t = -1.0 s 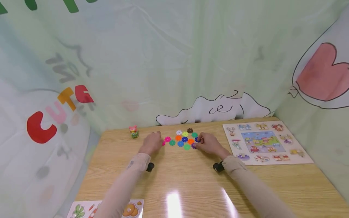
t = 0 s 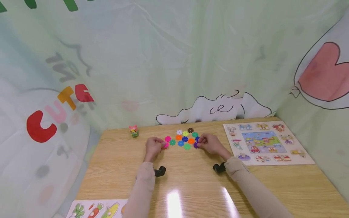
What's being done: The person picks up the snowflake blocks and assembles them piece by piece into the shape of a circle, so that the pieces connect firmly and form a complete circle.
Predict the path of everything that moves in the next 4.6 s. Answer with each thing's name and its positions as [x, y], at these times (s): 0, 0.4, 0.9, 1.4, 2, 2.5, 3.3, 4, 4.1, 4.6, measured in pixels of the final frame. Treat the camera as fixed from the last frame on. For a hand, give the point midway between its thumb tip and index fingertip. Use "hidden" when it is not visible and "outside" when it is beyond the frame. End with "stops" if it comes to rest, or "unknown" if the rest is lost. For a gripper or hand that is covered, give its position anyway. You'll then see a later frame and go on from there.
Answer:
pink snowflake block: [169, 142] [173, 141] [178, 138] [180, 139] [180, 145] [174, 147] [175, 147] [176, 145] [177, 145] [178, 149]
purple snowflake block: [196, 145] [193, 139] [185, 137] [184, 137] [182, 140] [175, 142] [179, 147] [179, 142] stops
light green snowflake block: [187, 147] [187, 147] [187, 147] [187, 147] [187, 147] [187, 147] [187, 148] [186, 138] [186, 138] [183, 140]
right hand: [206, 144] [202, 139] [196, 137] [195, 137] [193, 139] [195, 141] [195, 147] [195, 135] [194, 136] [192, 138]

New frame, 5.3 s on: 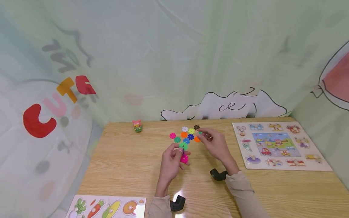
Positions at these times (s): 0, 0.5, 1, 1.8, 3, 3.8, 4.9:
pink snowflake block: [184, 159] [184, 155] [185, 156] [185, 160] [183, 166] [184, 164] [180, 165]
purple snowflake block: [183, 153] [181, 148] [182, 150] [182, 154] [182, 158] [183, 157] [178, 159]
light green snowflake block: [183, 147] [180, 142] [181, 144] [182, 147] [181, 151] [183, 150] [177, 152]
dark blue snowflake block: hidden [205, 138] [205, 137] [187, 140] [186, 145] [185, 144] [178, 146]
left hand: [192, 148] [188, 146] [188, 146] [189, 147] [190, 151] [190, 150] [183, 146]
right hand: [205, 134] [213, 137] [214, 135] [196, 140] [194, 144] [195, 142] [205, 143]

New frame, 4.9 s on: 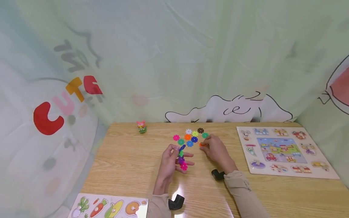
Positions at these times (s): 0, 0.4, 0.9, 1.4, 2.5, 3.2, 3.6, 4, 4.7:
pink snowflake block: [184, 167] [185, 163] [187, 162] [188, 163] [185, 165] [186, 168] [189, 167] [192, 165] [193, 165]
purple snowflake block: [182, 160] [182, 159] [184, 158] [185, 158] [183, 162] [184, 164] [186, 162] stops
orange snowflake block: [202, 145] [203, 147] [203, 137] [192, 140] [191, 144] [191, 146] [189, 144] [187, 145] [181, 147]
left hand: [187, 148] [186, 147] [189, 147] [191, 148] [191, 149] [192, 150] [191, 148] [194, 149] [185, 147]
right hand: [209, 146] [210, 147] [210, 138] [200, 138] [198, 143] [198, 144] [198, 141] [196, 142] [198, 138]

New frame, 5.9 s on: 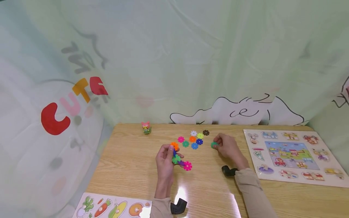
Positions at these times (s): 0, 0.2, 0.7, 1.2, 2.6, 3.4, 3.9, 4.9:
pink snowflake block: [188, 166] [190, 167] [194, 171] [196, 172] [191, 164] [191, 165] [190, 165] [183, 167]
purple snowflake block: [182, 163] [184, 164] [188, 167] [190, 169] [184, 164] [185, 165] [184, 164] [178, 166]
light green snowflake block: [176, 159] [178, 160] [183, 162] [184, 163] [178, 163] [179, 162] [177, 161] [174, 162]
dark blue snowflake block: [174, 153] [177, 154] [182, 155] [183, 156] [175, 158] [176, 158] [175, 156] hidden
orange snowflake block: [174, 147] [177, 147] [183, 148] [185, 149] [172, 152] [175, 151] [175, 150] [174, 155]
teal green snowflake block: [214, 145] [207, 140] [189, 142] [188, 144] [173, 146] [176, 144] [177, 144] [179, 148]
left hand: [182, 146] [184, 146] [190, 148] [191, 149] [180, 150] [181, 148] [181, 148] [183, 151]
right hand: [221, 144] [216, 139] [199, 141] [198, 143] [214, 136] [204, 149] [206, 150] [204, 139]

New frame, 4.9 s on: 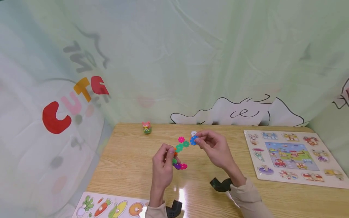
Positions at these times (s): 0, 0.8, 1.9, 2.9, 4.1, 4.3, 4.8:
pink snowflake block: [184, 167] [185, 169] [175, 177] [180, 177] stops
purple snowflake block: [178, 166] [180, 169] hidden [176, 174] [173, 172] stops
light green snowflake block: [174, 162] [178, 164] hidden [173, 170] [169, 168] stops
orange snowflake block: [175, 154] [178, 158] [163, 156] [166, 156] stops
teal green snowflake block: [179, 148] [183, 152] [174, 156] [176, 155] [170, 152] stops
light blue snowflake block: [194, 140] [188, 147] [180, 153] [181, 149] [173, 147] stops
dark blue snowflake block: hidden hidden hidden hidden [202, 151] [203, 150] [193, 140]
left hand: [183, 151] [187, 154] [179, 149] [184, 149] [178, 147] stops
right hand: [204, 139] [199, 148] [190, 153] [196, 144] [209, 151] [209, 152] [202, 141]

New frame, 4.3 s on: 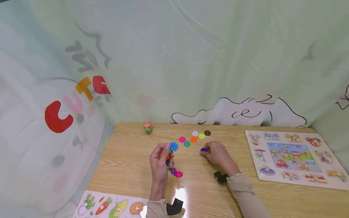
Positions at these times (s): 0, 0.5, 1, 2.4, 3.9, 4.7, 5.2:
pink snowflake block: [179, 174] [179, 174] [182, 177] [185, 179] [191, 180] [188, 178] [188, 178]
purple snowflake block: [174, 172] [174, 172] [177, 174] [180, 176] [185, 177] [182, 176] [181, 176]
light green snowflake block: [170, 168] [171, 169] [172, 171] [175, 171] [178, 173] [174, 173] [174, 173]
dark blue snowflake block: [168, 163] [168, 164] [170, 164] hidden [175, 168] [171, 168] [170, 168]
dark blue snowflake block: [204, 150] [194, 140] [186, 146] [184, 149] [186, 148] [176, 146] [176, 146]
right hand: [210, 152] [203, 141] [197, 147] [195, 149] [193, 149] [197, 144] [196, 156]

